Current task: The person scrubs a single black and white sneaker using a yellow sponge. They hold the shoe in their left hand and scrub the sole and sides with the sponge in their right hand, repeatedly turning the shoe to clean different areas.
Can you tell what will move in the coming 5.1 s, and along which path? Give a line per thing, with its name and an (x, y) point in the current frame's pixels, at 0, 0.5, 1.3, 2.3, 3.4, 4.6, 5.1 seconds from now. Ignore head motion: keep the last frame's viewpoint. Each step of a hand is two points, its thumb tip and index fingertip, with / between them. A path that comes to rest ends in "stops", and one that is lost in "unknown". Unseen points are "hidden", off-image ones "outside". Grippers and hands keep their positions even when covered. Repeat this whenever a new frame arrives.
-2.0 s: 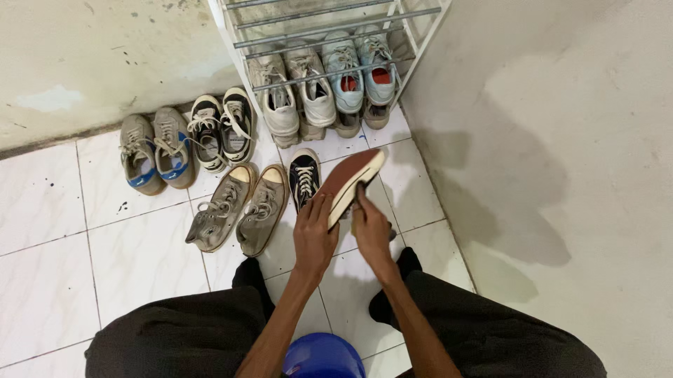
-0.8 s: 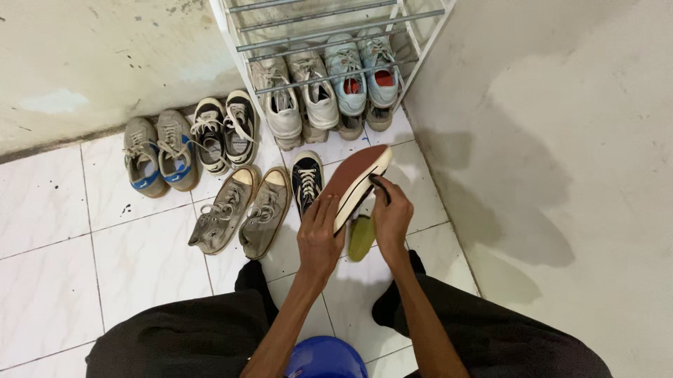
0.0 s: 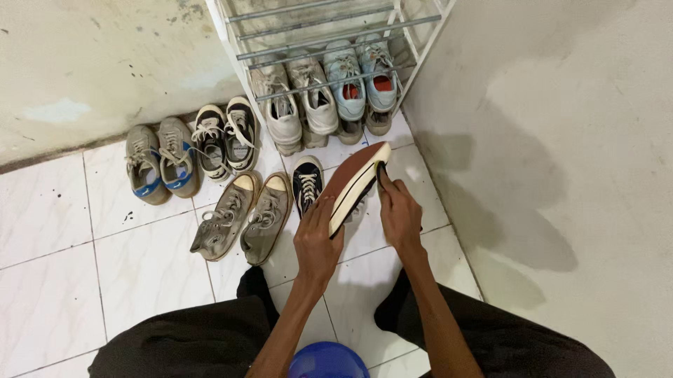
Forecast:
black and white sneaker: (353, 184) (353, 181) (353, 182) (344, 185) (349, 180) (363, 198) (361, 203)
yellow and dark sponge cloth: (383, 176) (348, 254) (363, 248) (363, 191) (372, 225) (384, 225) (422, 184)
left hand: (339, 222)/(330, 198) (335, 222)/(325, 196) (335, 221)/(327, 198) (333, 221)/(324, 197) (334, 217)/(322, 193) (332, 227)/(328, 204) (330, 237)/(323, 213)
right hand: (385, 189)/(382, 165) (365, 215)/(352, 192) (368, 206)/(361, 183) (364, 201)/(359, 177) (385, 197)/(371, 189) (402, 177)/(418, 156) (401, 177)/(429, 148)

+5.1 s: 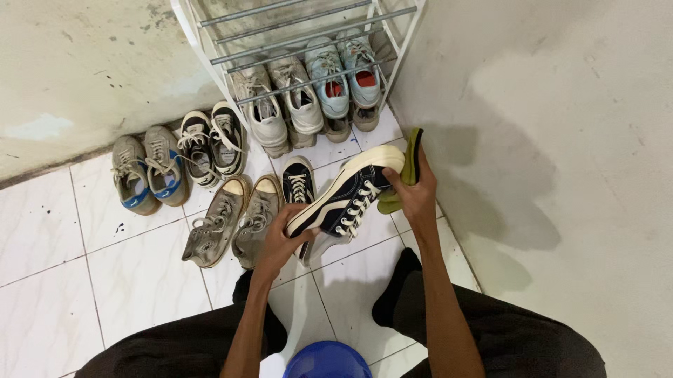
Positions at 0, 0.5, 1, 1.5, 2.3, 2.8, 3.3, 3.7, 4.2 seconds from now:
black and white sneaker: (347, 196) (334, 214) (326, 199) (321, 199) (338, 216) (341, 216) (335, 210) (336, 208) (335, 204)
yellow and dark sponge cloth: (407, 173) (359, 187) (345, 193) (323, 215) (336, 234) (339, 238) (336, 231) (341, 252) (334, 260)
left hand: (318, 232)/(310, 209) (331, 202)/(312, 179) (324, 211)/(312, 192) (315, 214)/(303, 187) (329, 235)/(319, 215) (334, 236)/(325, 201) (327, 222)/(319, 195) (329, 229)/(323, 194) (325, 218)/(319, 191)
right hand: (385, 167)/(412, 136) (337, 193)/(358, 155) (329, 196)/(340, 171) (309, 219)/(320, 193) (324, 231)/(337, 211) (329, 228)/(339, 213) (319, 229)/(336, 211) (324, 213)/(336, 199) (314, 214)/(334, 197)

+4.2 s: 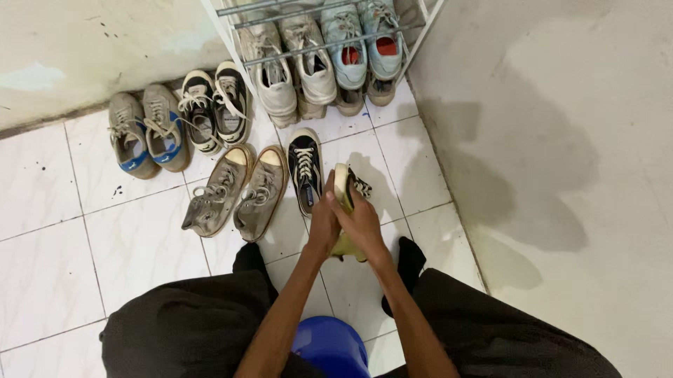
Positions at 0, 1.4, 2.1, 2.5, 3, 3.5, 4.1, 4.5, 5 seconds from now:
black and white sneaker: (349, 186) (345, 184) (341, 188) (342, 183) (334, 183) stops
yellow and dark sponge cloth: (347, 244) (339, 215) (340, 204) (336, 243) (334, 205) (335, 205) (335, 205) (335, 212) (334, 205)
left hand: (339, 200)/(333, 171) (339, 200)/(330, 175) (323, 199)/(323, 180) (323, 196)/(326, 184) (323, 192)/(316, 172) (318, 192)/(312, 169) (323, 198)/(320, 168) (334, 198)/(316, 170) (328, 194)/(320, 174)
right hand: (329, 196)/(349, 178) (322, 193)/(337, 181) (321, 203)/(339, 187) (323, 192)/(344, 176) (313, 204)/(333, 181) (315, 205)/(335, 184) (314, 205)/(333, 186) (309, 217)/(336, 188) (311, 210)/(334, 186)

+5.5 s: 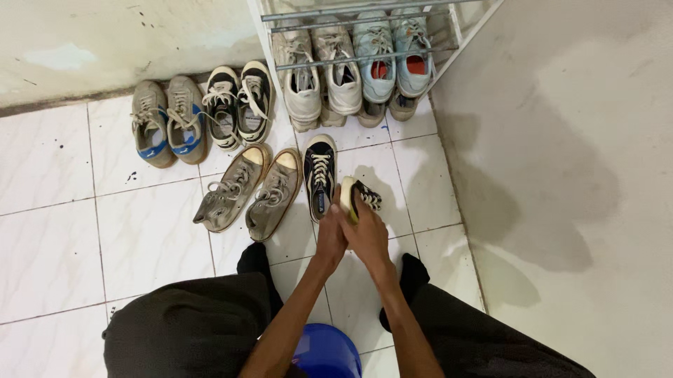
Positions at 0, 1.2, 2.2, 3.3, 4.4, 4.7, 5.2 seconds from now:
yellow and dark sponge cloth: (352, 212) (356, 220) (350, 222) (344, 205) (333, 227) (332, 219) (346, 209)
left hand: (344, 209)/(339, 188) (324, 189)/(321, 173) (336, 191)/(327, 176) (342, 223)/(327, 183) (321, 222)/(313, 190) (330, 223)/(317, 192) (339, 256)/(336, 224)
right hand: (334, 206)/(358, 188) (344, 219)/(350, 198) (343, 227)/(351, 204) (335, 203)/(344, 189) (314, 228)/(331, 205) (318, 223)/(334, 202) (336, 212)/(347, 205)

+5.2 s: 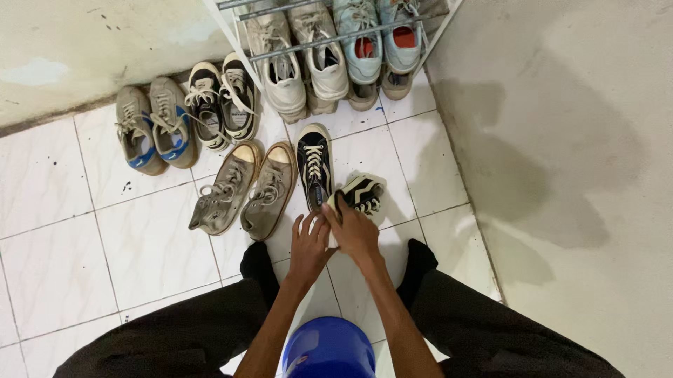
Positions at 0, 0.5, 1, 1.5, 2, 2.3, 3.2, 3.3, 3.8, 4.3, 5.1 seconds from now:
black and white sneaker: (353, 200) (360, 206) (357, 208) (360, 213) (363, 211) (356, 208) (340, 213) (343, 211) (340, 203) (363, 172) (360, 154)
yellow and dark sponge cloth: (339, 202) (355, 205) (346, 221) (361, 253) (365, 245) (385, 234) (382, 209) (386, 219) (340, 206) (386, 186) (391, 175)
left hand: (337, 250)/(330, 217) (339, 257)/(345, 236) (331, 261)/(338, 247) (335, 262)/(346, 250) (338, 268)/(348, 261) (352, 251)/(339, 211) (331, 256)/(318, 210) (327, 252)/(317, 206) (340, 246)/(312, 206) (358, 229)/(327, 181) (361, 222)/(335, 178)
right hand: (326, 206)/(340, 196) (345, 206)/(351, 224) (340, 228)/(343, 218) (361, 211)/(361, 204) (357, 212)/(354, 209) (409, 193)/(412, 192) (401, 206)/(413, 192) (401, 221)/(407, 203) (344, 223)/(341, 199) (372, 185)/(396, 161) (361, 186)/(398, 152)

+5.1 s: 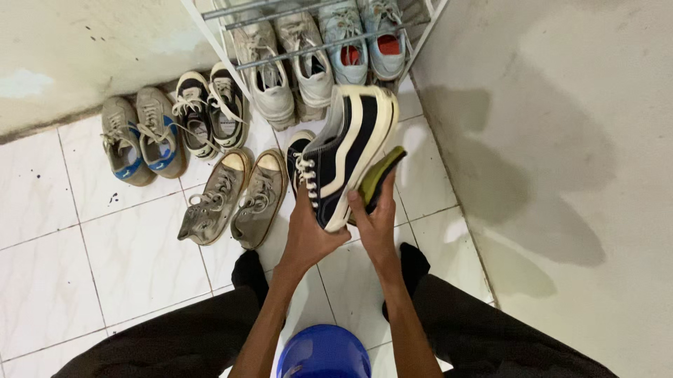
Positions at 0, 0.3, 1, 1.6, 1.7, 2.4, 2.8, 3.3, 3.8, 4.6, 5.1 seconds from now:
black and white sneaker: (347, 158) (365, 168) (349, 161) (357, 167) (366, 170) (377, 186) (373, 169) (360, 167) (361, 195) (367, 191) (369, 189)
yellow and dark sponge cloth: (379, 178) (406, 170) (389, 168) (371, 169) (395, 159) (397, 246) (376, 193) (397, 214) (392, 147) (444, 170) (406, 225)
left hand: (349, 226)/(323, 182) (348, 237)/(330, 189) (342, 200)/(311, 163) (352, 199)/(319, 154) (357, 207)/(330, 164) (370, 210)/(347, 169) (363, 208)/(343, 167) (349, 206)/(330, 162) (366, 210)/(336, 171) (363, 213)/(339, 175) (368, 216)/(342, 173)
right hand: (349, 190)/(385, 155) (371, 180)/(425, 139) (348, 180)/(406, 141) (355, 179)/(371, 141) (369, 156)/(388, 122) (396, 164)/(394, 133) (371, 203)/(366, 172) (360, 217)/(353, 188) (384, 162)/(379, 135) (390, 148)/(387, 118) (406, 130)/(404, 100)

